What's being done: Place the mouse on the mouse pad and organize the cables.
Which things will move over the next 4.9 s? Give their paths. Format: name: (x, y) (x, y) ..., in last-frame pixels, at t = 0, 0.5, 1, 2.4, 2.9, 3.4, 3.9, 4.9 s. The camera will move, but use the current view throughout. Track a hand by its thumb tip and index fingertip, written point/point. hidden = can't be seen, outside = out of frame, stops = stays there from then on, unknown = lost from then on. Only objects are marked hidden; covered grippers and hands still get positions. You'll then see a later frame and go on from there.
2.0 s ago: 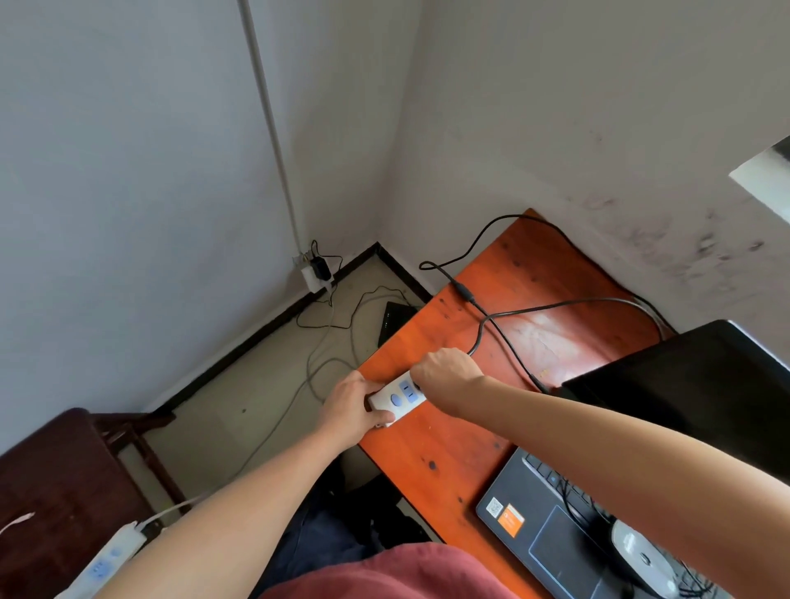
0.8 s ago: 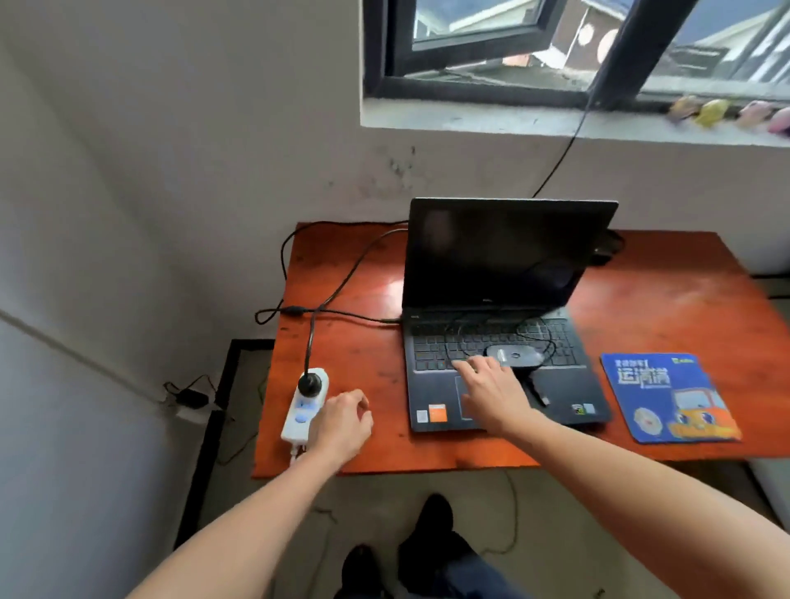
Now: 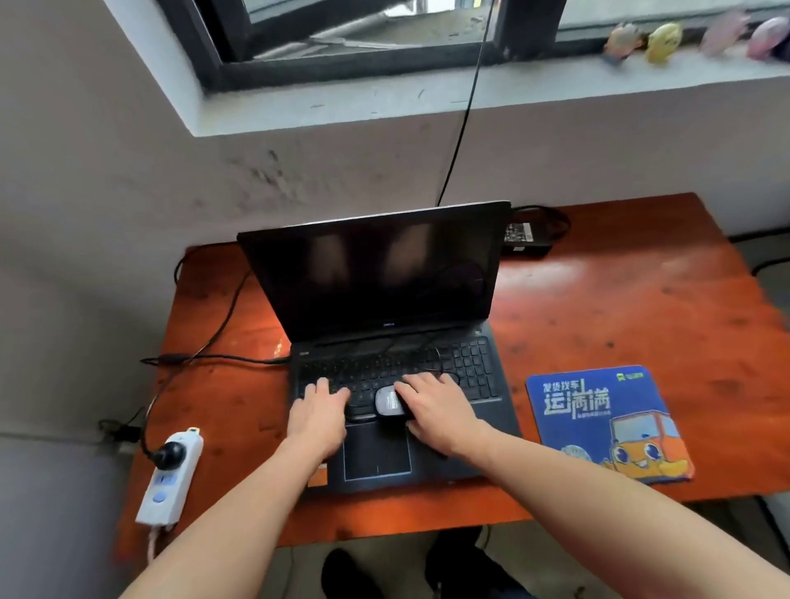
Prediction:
black wired mouse: (397, 400) (437, 344) (645, 359) (604, 426) stops
thin black mouse cable with USB plug: (370, 377) (366, 316) (446, 290) (560, 287) (565, 278) (560, 244) (620, 155) (559, 177)
left hand: (333, 419)/(344, 391) (344, 315)/(335, 327) (429, 295)/(412, 313) (509, 313)/(507, 332) (531, 289)/(530, 307) (508, 252)/(511, 270) (532, 192)/(538, 212) (421, 156)/(435, 145)
right hand: (413, 421)/(400, 384) (436, 351)/(441, 363) (649, 332)/(622, 343) (607, 296)/(612, 312) (556, 288)/(552, 291) (580, 252)/(567, 207) (661, 157)/(657, 164) (655, 208)/(672, 223)

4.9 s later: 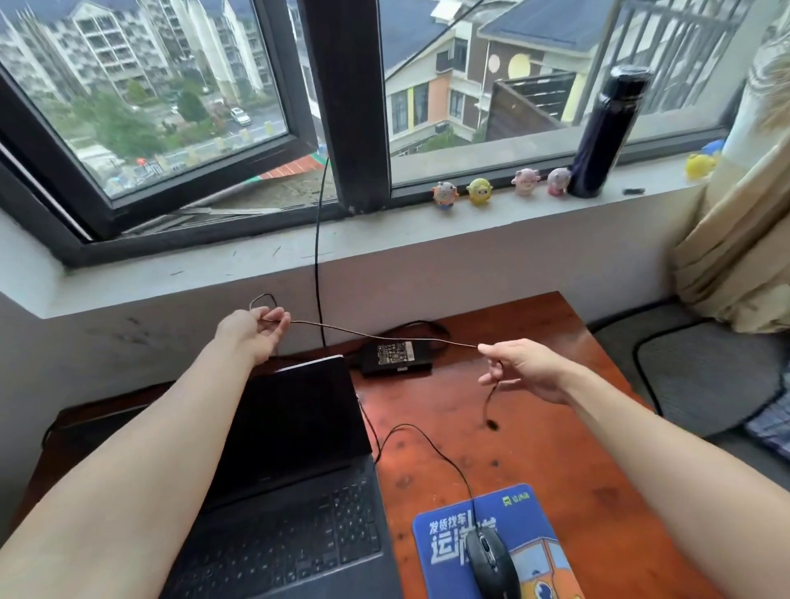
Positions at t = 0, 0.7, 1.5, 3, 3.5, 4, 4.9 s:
thin black mouse cable with USB plug: (377, 337) (400, 401) (406, 420) (434, 426) (435, 429) (441, 430) (428, 442)
left hand: (263, 320)/(275, 309) (311, 347)/(310, 345) (280, 393)/(275, 362) (356, 503)/(348, 487) (361, 518)/(344, 498) stops
right hand: (476, 349)/(491, 364) (413, 423)/(418, 420) (387, 410)/(374, 400) (432, 454)/(432, 461) (417, 482)/(408, 473) (402, 466)/(402, 460) (390, 485)/(388, 477)

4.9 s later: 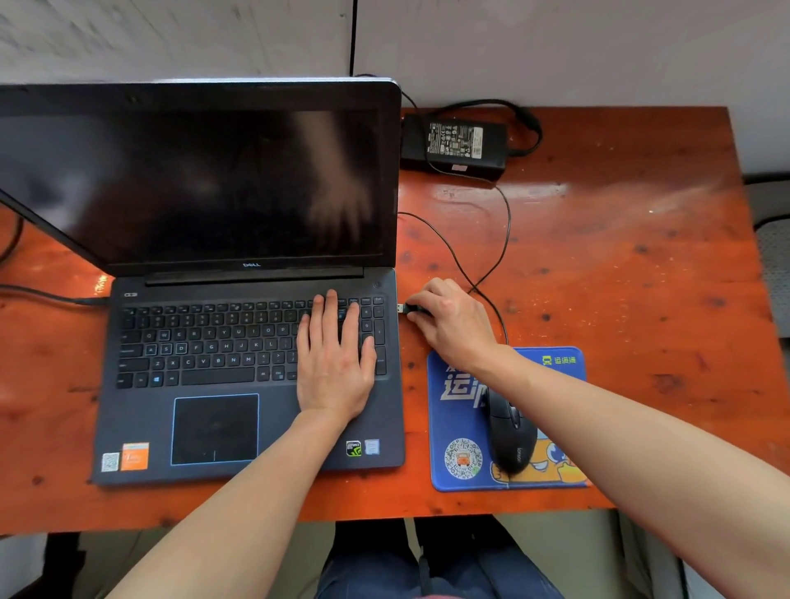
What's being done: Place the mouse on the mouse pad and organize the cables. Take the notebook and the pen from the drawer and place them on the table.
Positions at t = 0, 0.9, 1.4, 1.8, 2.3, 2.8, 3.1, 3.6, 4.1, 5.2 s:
thin black mouse cable with USB plug: (484, 274) (471, 275) (484, 270) (479, 329) hidden hidden hidden hidden hidden hidden
left hand: (363, 337)/(345, 307) (363, 339)/(346, 309) (344, 348)/(344, 328) (203, 497)/(205, 479) outside outside outside unknown
right hand: (411, 310)/(409, 300) (406, 311)/(402, 299) (427, 310)/(417, 295) (311, 416)/(307, 405) outside outside outside unknown

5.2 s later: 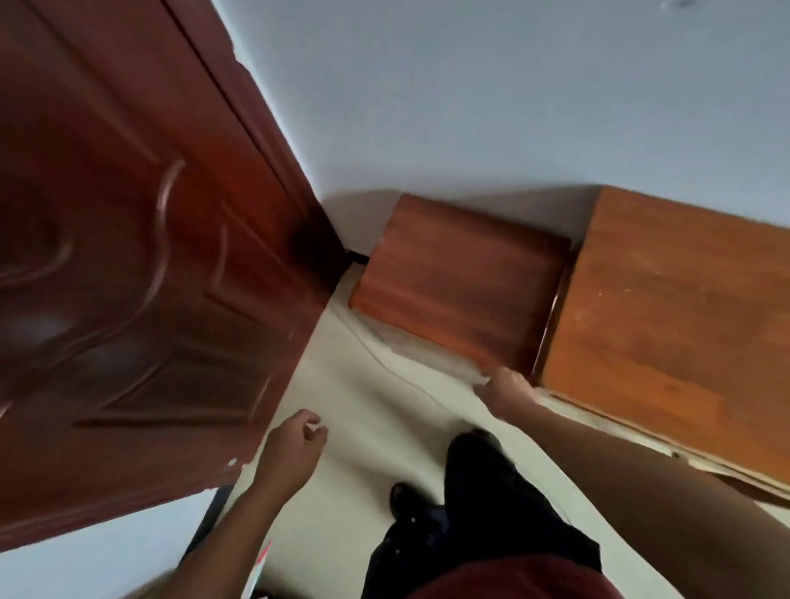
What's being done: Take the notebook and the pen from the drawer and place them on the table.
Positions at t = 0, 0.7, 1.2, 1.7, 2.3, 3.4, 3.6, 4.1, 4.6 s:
gray ring-bound notebook: hidden hidden hidden (410, 346) (410, 346) (401, 344) (400, 342) (399, 346) (449, 447)
wooden drawer: (420, 350) (420, 350) (427, 350) (423, 365) (418, 378) (411, 378) (412, 377) (413, 381) (417, 365)
left hand: (322, 430)/(320, 426) (363, 324)/(361, 313) (375, 334)/(370, 320) (373, 343)/(368, 342) (368, 370)/(365, 366) (366, 377)/(363, 377) (365, 376)/(363, 376) (364, 372)/(363, 375) (365, 361)/(369, 362)
right hand: (476, 385)/(480, 374) (492, 383)/(508, 379) (489, 387)/(510, 377) (483, 422)/(495, 407) (476, 444)/(489, 432) (439, 362)/(451, 366) (434, 359)/(446, 365) (429, 356)/(432, 369) (476, 489)/(474, 496)

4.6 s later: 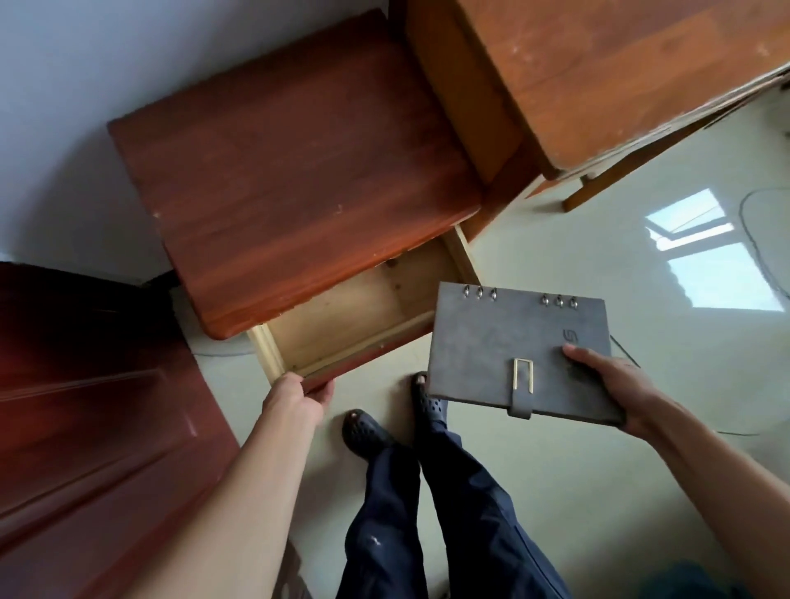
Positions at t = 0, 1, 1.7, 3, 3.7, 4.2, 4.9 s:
gray ring-bound notebook: (523, 353) (516, 370) (526, 407) hidden hidden hidden outside
wooden drawer: (364, 315) (374, 284) (387, 276) hidden hidden hidden hidden
left hand: (308, 377)/(311, 372) (326, 252)/(333, 277) (417, 295)/(407, 313) outside outside outside outside
right hand: (563, 354)/(555, 361) (546, 362)/(541, 370) (532, 372)/(532, 373) outside outside outside outside

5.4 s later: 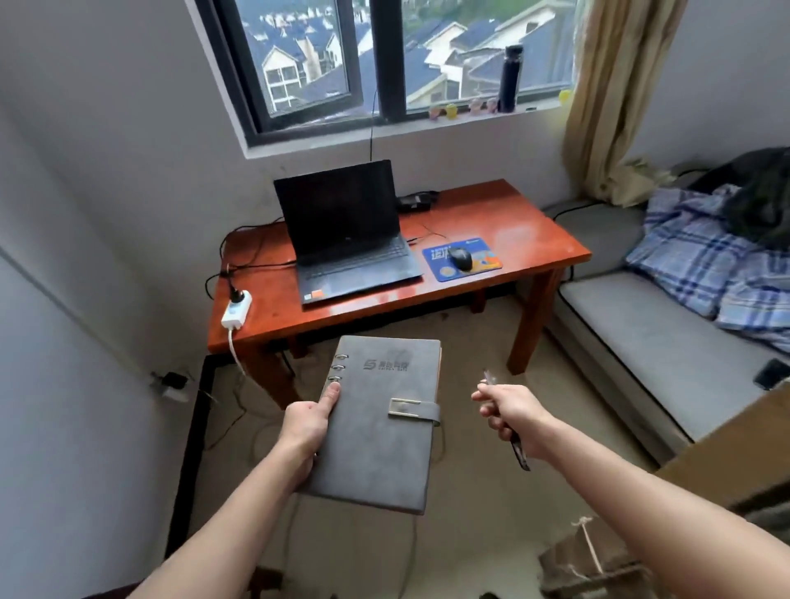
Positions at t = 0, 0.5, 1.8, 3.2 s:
gray ring-bound notebook: (377, 420) (448, 277) (519, 230) (517, 235)
black pen: (507, 422) (535, 278) (551, 226) (542, 232)
left hand: (339, 382)/(339, 422) (426, 252)/(430, 271) (510, 239)/(499, 241) (511, 242)/(497, 235)
right hand: (479, 387)/(474, 401) (514, 259)/(510, 266) (533, 225)/(531, 229) (549, 238)/(545, 238)

